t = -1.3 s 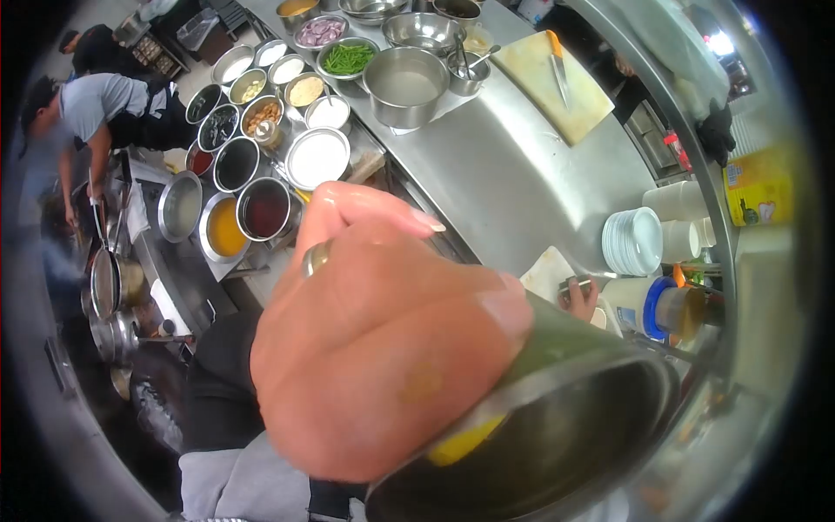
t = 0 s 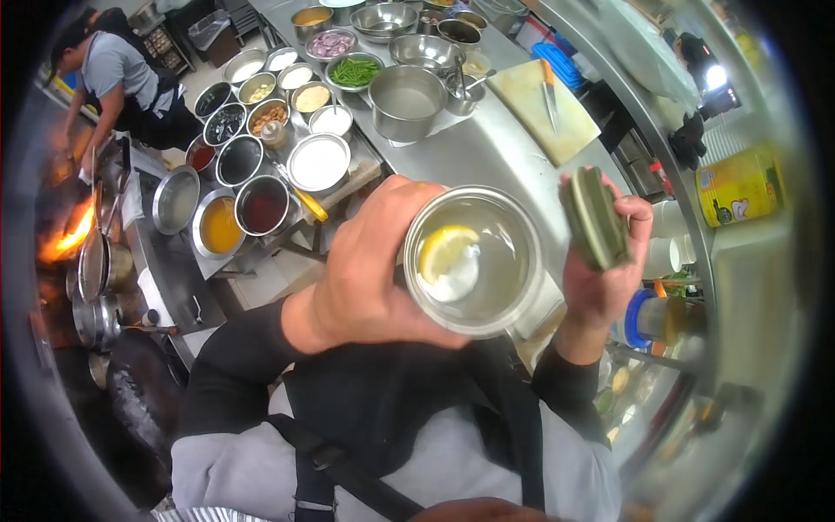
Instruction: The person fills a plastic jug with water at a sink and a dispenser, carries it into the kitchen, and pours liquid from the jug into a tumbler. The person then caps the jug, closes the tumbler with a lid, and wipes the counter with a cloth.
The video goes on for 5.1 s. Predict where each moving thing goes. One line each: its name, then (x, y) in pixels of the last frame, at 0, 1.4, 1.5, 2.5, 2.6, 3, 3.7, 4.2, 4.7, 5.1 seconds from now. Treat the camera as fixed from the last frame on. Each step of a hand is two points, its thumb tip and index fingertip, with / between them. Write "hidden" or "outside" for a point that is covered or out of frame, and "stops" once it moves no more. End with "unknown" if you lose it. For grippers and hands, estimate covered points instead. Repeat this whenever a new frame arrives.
green metal tumbler: (472, 264) (406, 238) (405, 237) (339, 256) (333, 258) (289, 268) (311, 251) (319, 241) (330, 246) (335, 244)
olive green tumbler lid: (596, 218) (417, 233) (430, 231) (347, 242) (340, 243) (275, 269) (309, 244) (322, 234) (334, 240) (330, 241)
left hand: (462, 305)/(452, 194) (420, 266)/(408, 206) (420, 266)/(407, 202) (349, 280)/(311, 234) (330, 260)/(300, 230) (322, 278)/(268, 236) (330, 271)/(303, 216) (338, 264)/(313, 209) (349, 271)/(330, 212) (356, 264)/(333, 209)
right hand: (611, 261)/(617, 193) (430, 271)/(407, 198) (427, 252)/(412, 179) (257, 280)/(242, 269) (250, 317)/(216, 312) (305, 284)/(243, 254) (342, 265)/(282, 231) (338, 263)/(305, 213) (348, 269)/(318, 213) (341, 281)/(312, 198)

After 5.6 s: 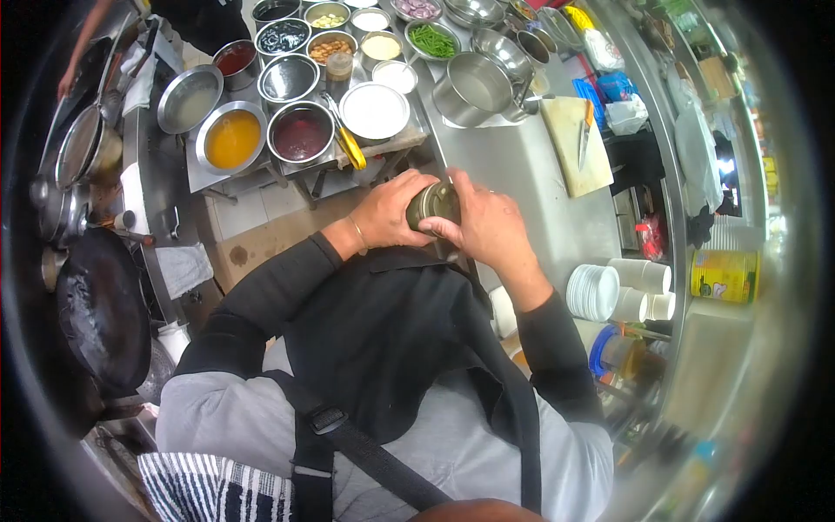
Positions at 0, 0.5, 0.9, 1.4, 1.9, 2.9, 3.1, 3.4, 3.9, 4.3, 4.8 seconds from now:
green metal tumbler: (420, 210) (401, 220) (424, 189) hidden hidden hidden hidden hidden hidden hidden hidden
olive green tumbler lid: (437, 205) (412, 217) (430, 188) hidden hidden hidden hidden hidden hidden hidden hidden
left hand: (430, 237)/(438, 181) (404, 236)/(412, 198) (428, 203)/(427, 176) (431, 196)/(429, 184) (414, 235)/(414, 220) (338, 213)/(339, 209) (423, 221)/(410, 215) (434, 486)/(474, 468) (465, 458)/(465, 447) (355, 370)/(402, 375) (325, 443)/(316, 435)
right hand: (429, 239)/(447, 173) (504, 232)/(530, 217) (510, 287)/(529, 283) (513, 288)/(531, 283) (506, 266)/(528, 265) (518, 286)/(537, 289) stops

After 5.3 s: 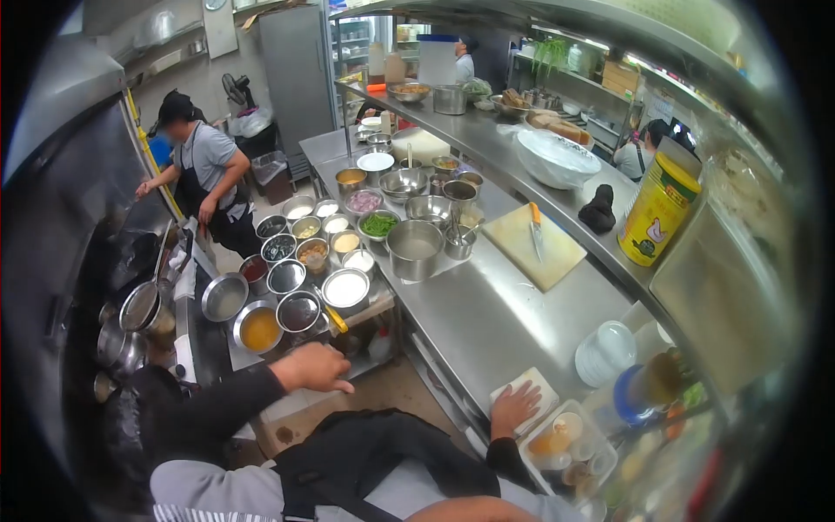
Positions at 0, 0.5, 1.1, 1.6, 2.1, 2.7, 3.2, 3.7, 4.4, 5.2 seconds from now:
left hand: (354, 390)/(345, 374) (312, 440)/(302, 440) (315, 451)/(308, 451) (318, 456)/(313, 456) (320, 448)/(316, 447) (315, 455)/(308, 456) stops
right hand: (510, 388)/(532, 383) (491, 387)/(510, 370) (456, 385)/(465, 366) stops

